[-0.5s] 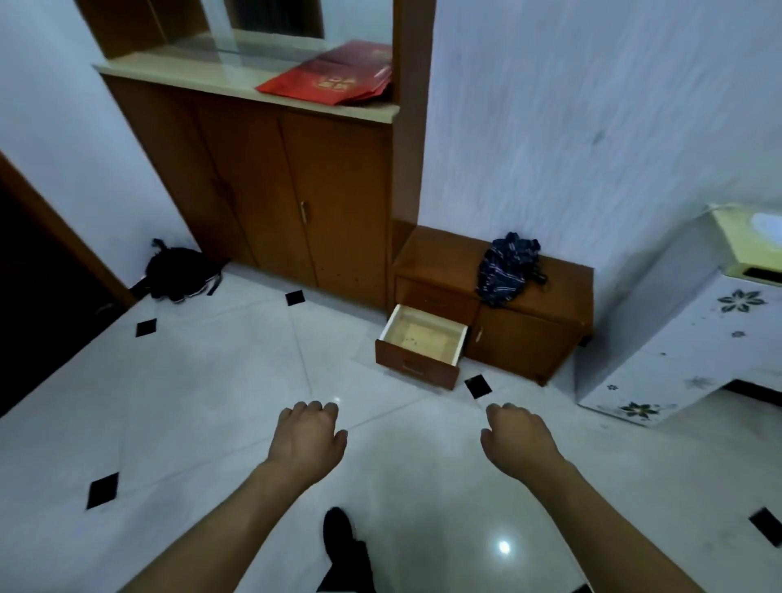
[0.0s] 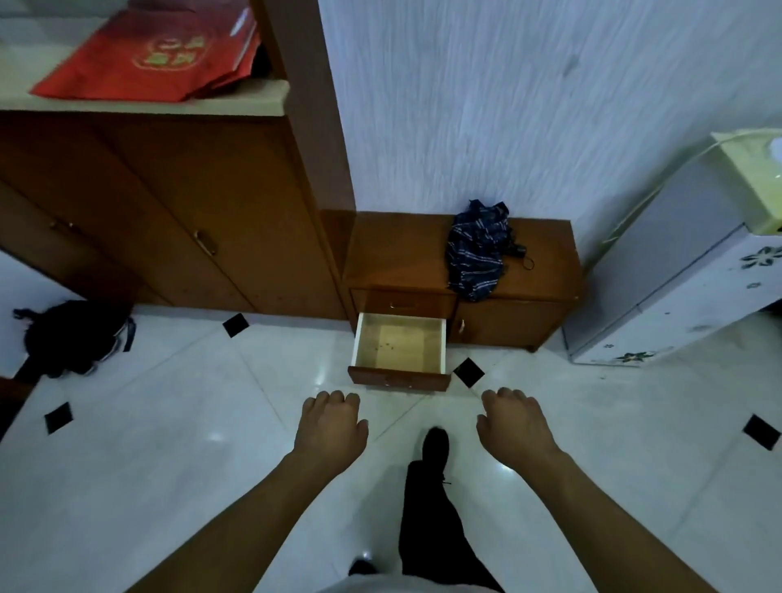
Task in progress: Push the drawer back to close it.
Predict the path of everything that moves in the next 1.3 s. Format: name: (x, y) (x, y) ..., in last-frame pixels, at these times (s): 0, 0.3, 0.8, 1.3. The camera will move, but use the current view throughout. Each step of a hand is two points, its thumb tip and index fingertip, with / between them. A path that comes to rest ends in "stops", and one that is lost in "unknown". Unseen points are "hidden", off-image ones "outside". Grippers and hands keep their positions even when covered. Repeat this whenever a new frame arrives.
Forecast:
left hand: (364, 415)/(350, 411) (372, 354)/(365, 353) (365, 379)/(370, 382) (381, 377)/(372, 376)
right hand: (483, 412)/(490, 410) (451, 356)/(454, 354) (424, 383)/(425, 391) (414, 388)/(414, 373)

